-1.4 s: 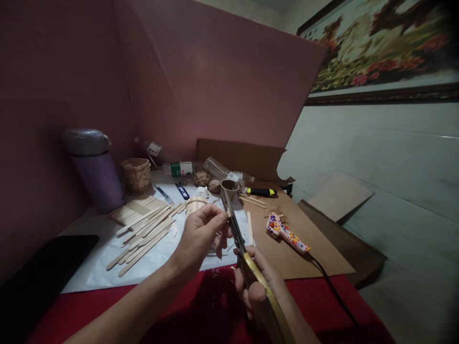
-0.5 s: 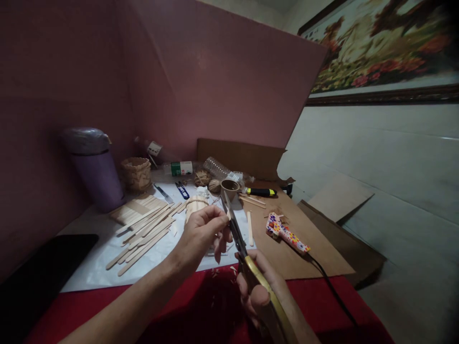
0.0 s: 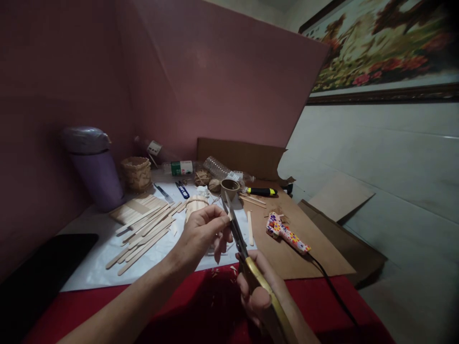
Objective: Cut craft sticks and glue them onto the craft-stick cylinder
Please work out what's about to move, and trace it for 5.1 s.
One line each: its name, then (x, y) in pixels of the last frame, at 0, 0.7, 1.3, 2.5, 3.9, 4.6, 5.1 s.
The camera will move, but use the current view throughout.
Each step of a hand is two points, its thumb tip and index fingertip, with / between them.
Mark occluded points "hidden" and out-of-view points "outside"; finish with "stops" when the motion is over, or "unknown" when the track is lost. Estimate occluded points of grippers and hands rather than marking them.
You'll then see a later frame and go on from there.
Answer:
gold-handled scissors: (247, 260) (245, 261) (243, 262) (245, 243) stops
craft-stick cylinder: (196, 205) (196, 205) (196, 205) (196, 205) (210, 211) (220, 217) (223, 219)
small craft stick piece: (229, 218) (230, 219) (230, 218) (223, 206) (224, 203) (224, 207) (226, 209)
left hand: (233, 216)/(227, 226) (233, 218)/(228, 229) (233, 218)/(228, 227) (225, 206)/(222, 216) (213, 204)/(212, 201) (226, 210)/(221, 207) (227, 211)/(226, 206)
right hand: (245, 279)/(237, 263) (229, 281)/(236, 263) (233, 271)/(237, 266) (227, 203)/(223, 211) (230, 208)/(224, 208) (233, 209)/(225, 210) (232, 206)/(229, 209)

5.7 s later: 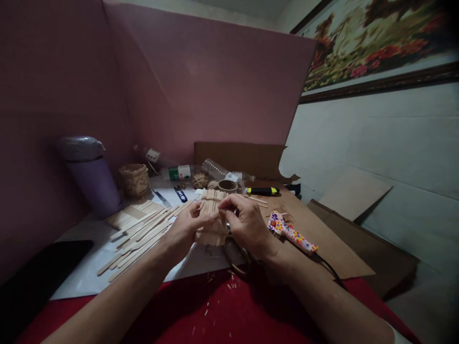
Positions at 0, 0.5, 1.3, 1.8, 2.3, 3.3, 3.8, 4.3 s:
craft-stick cylinder: (211, 217) (208, 214) (204, 205) (204, 203) (200, 200) (192, 193) (196, 198) (206, 206)
left hand: (221, 213)/(220, 205) (215, 208)/(215, 203) (199, 200)/(210, 195) (195, 197)/(213, 192) (192, 194)/(210, 189) (184, 189)/(203, 181) (185, 191)/(207, 185) (199, 201)/(211, 193)
right hand: (224, 209)/(220, 212) (240, 190)/(237, 190) (243, 183)/(237, 191) (240, 184)/(227, 194) (270, 176)/(263, 176) unknown

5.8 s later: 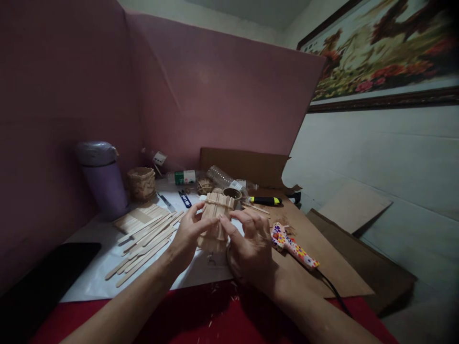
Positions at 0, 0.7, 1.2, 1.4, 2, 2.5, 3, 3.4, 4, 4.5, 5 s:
right hand: (232, 233)/(222, 216) (231, 233)/(220, 217) (230, 237)/(221, 217) (230, 238)/(220, 218) (233, 240)/(220, 219) (231, 239)/(220, 219) (232, 237)/(222, 218) (231, 239)/(221, 219) (231, 239)/(220, 219) (241, 234)/(230, 217) (242, 227)/(232, 221)

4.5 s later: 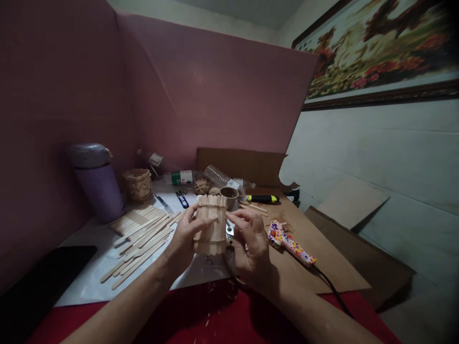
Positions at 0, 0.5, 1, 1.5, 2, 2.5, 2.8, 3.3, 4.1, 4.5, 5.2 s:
craft-stick cylinder: (211, 225) (211, 225) (210, 222) (207, 221) (202, 218) (211, 226) (214, 223) (223, 209) (231, 206) (238, 202) (243, 200)
left hand: (214, 216)/(212, 204) (215, 217)/(213, 204) (203, 215)/(217, 209) (199, 211)/(218, 206) (196, 208)/(217, 204) (216, 216)/(207, 197) (212, 215)/(202, 196) (190, 194)/(202, 192) (190, 197)/(202, 193) (191, 198)/(199, 199) (194, 202)/(202, 203)
right hand: (236, 233)/(225, 216) (237, 226)/(227, 220) (241, 224)/(232, 219) (242, 223)/(233, 219) (240, 224)/(232, 220) (231, 238)/(220, 221) (232, 232)/(221, 214) (246, 225)/(236, 200) (247, 209)/(235, 199) (254, 203)/(237, 199) (256, 203)/(238, 197)

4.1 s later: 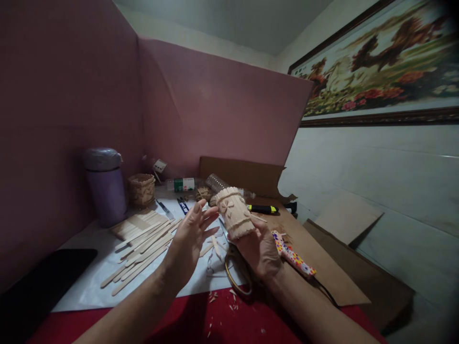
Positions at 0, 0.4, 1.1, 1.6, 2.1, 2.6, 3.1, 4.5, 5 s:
craft-stick cylinder: (235, 213) (242, 210) (247, 207) (248, 207) (226, 224) (221, 232) (205, 240) (213, 244) (205, 243)
left hand: (199, 202)/(208, 199) (199, 203)/(205, 205) (202, 207)/(207, 209) (204, 209)/(208, 210) (200, 204)/(192, 208) (185, 194)/(178, 197) (192, 202)/(183, 200) (213, 221)/(211, 216) (205, 217)/(205, 212)
right hand: (250, 216)/(239, 206) (258, 211)/(241, 207) (259, 211)/(241, 205) (259, 213)/(241, 207) (231, 232)/(233, 209) (223, 248)/(224, 219) (205, 261)/(207, 230) (220, 239)/(223, 241) (247, 222)/(242, 223)

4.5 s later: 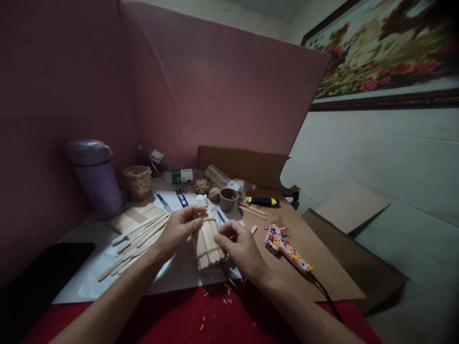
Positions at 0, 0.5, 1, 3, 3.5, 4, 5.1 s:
craft-stick cylinder: (208, 242) (200, 240) (203, 242) (205, 214) (210, 218) (213, 220) (213, 221)
floral hot glue gun: (285, 249) (285, 249) (285, 249) (285, 233) (274, 232) (257, 230) (252, 231)
left hand: (208, 219)/(207, 213) (201, 214)/(202, 208) (204, 215)/(205, 210) (209, 216)/(212, 211) (212, 220)/(215, 213) (215, 228)/(224, 212) (218, 228)/(225, 211)
right hand: (216, 236)/(219, 238) (244, 218)/(240, 218) (233, 222)/(229, 220) (287, 242)/(285, 236) (269, 244)/(275, 274) (250, 243)/(261, 277) (243, 244)/(257, 277)

